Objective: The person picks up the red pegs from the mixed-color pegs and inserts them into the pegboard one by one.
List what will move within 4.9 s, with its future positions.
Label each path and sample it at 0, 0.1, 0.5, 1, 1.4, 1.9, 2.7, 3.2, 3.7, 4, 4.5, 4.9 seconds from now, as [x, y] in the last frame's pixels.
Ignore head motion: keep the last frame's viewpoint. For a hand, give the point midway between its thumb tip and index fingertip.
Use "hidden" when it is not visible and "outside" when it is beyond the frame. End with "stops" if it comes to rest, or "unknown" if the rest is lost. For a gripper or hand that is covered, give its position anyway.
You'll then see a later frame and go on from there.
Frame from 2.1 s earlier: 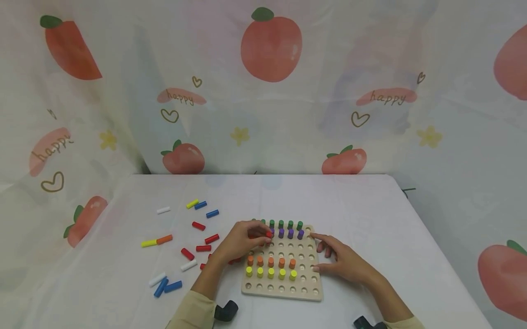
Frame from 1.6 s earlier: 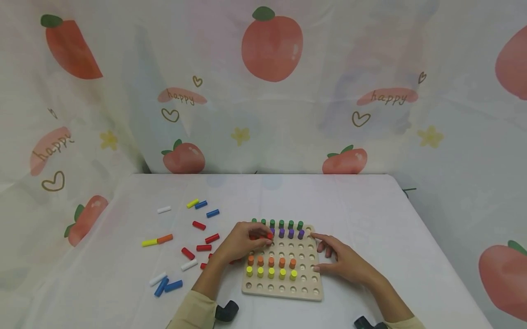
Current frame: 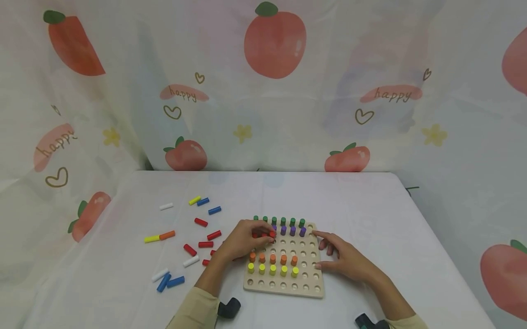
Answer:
left hand: [284, 236] [284, 237] [284, 237] [285, 237] [285, 237] [285, 238] [285, 238] [285, 238] [282, 237] [279, 236] [271, 235] [264, 235]

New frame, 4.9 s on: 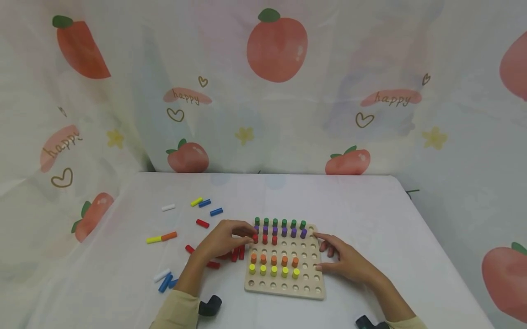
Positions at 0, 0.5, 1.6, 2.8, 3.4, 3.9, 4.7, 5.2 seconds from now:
left hand: [265, 236] [251, 236] [227, 237] [219, 245] [218, 242] [218, 239] [223, 239] [223, 240]

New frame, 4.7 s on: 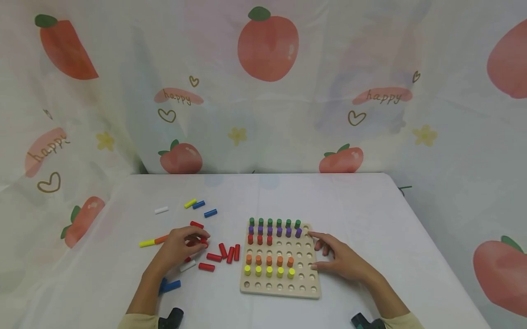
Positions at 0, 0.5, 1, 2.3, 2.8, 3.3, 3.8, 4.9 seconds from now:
red wooden peg: [202, 241] [202, 241] [203, 241] [226, 230] [238, 228] [248, 227] [262, 224] [279, 235]
left hand: [218, 241] [218, 241] [216, 243] [238, 233] [250, 229] [260, 228] [274, 225] [291, 238]

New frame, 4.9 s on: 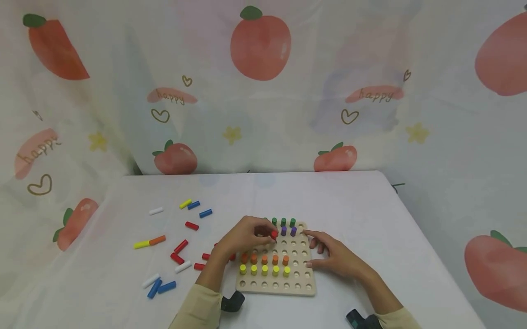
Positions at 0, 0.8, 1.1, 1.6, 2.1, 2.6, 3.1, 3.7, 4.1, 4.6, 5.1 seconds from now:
left hand: [286, 237] [286, 237] [286, 239] [286, 239] [286, 239] [286, 239] [286, 239] [286, 239] [285, 240] [279, 240] [265, 238]

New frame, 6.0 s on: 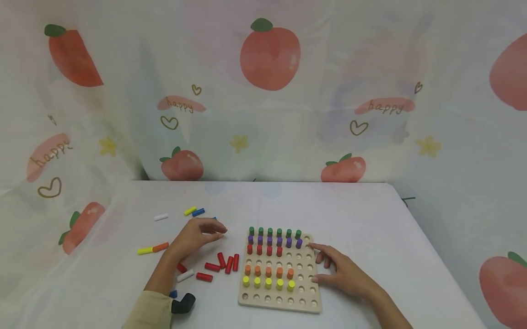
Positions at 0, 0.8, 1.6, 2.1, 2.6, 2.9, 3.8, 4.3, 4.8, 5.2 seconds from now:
red wooden peg: hidden hidden [187, 241] [184, 240] [184, 239] [185, 238] [185, 235] [184, 238] [185, 235] [197, 229]
left hand: [235, 233] [223, 231] [200, 235] [193, 237] [192, 236] [192, 233] [199, 236] [196, 238] [199, 236] [211, 231]

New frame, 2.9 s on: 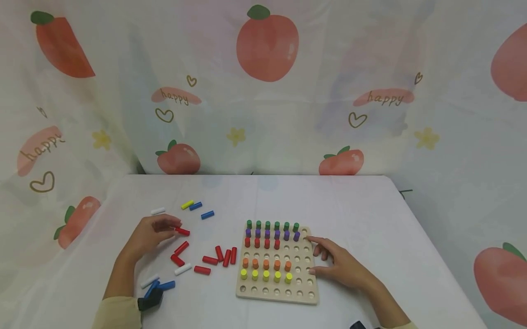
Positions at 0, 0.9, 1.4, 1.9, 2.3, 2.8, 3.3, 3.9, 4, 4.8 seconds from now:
red wooden peg: [183, 232] [182, 230] [181, 233] [183, 229] [195, 224] [213, 222] [223, 222] [235, 221] [238, 221] [260, 224]
left hand: [190, 227] [197, 230] [194, 233] [196, 230] [208, 226] [227, 224] [235, 223] [248, 222] [250, 222] [271, 225]

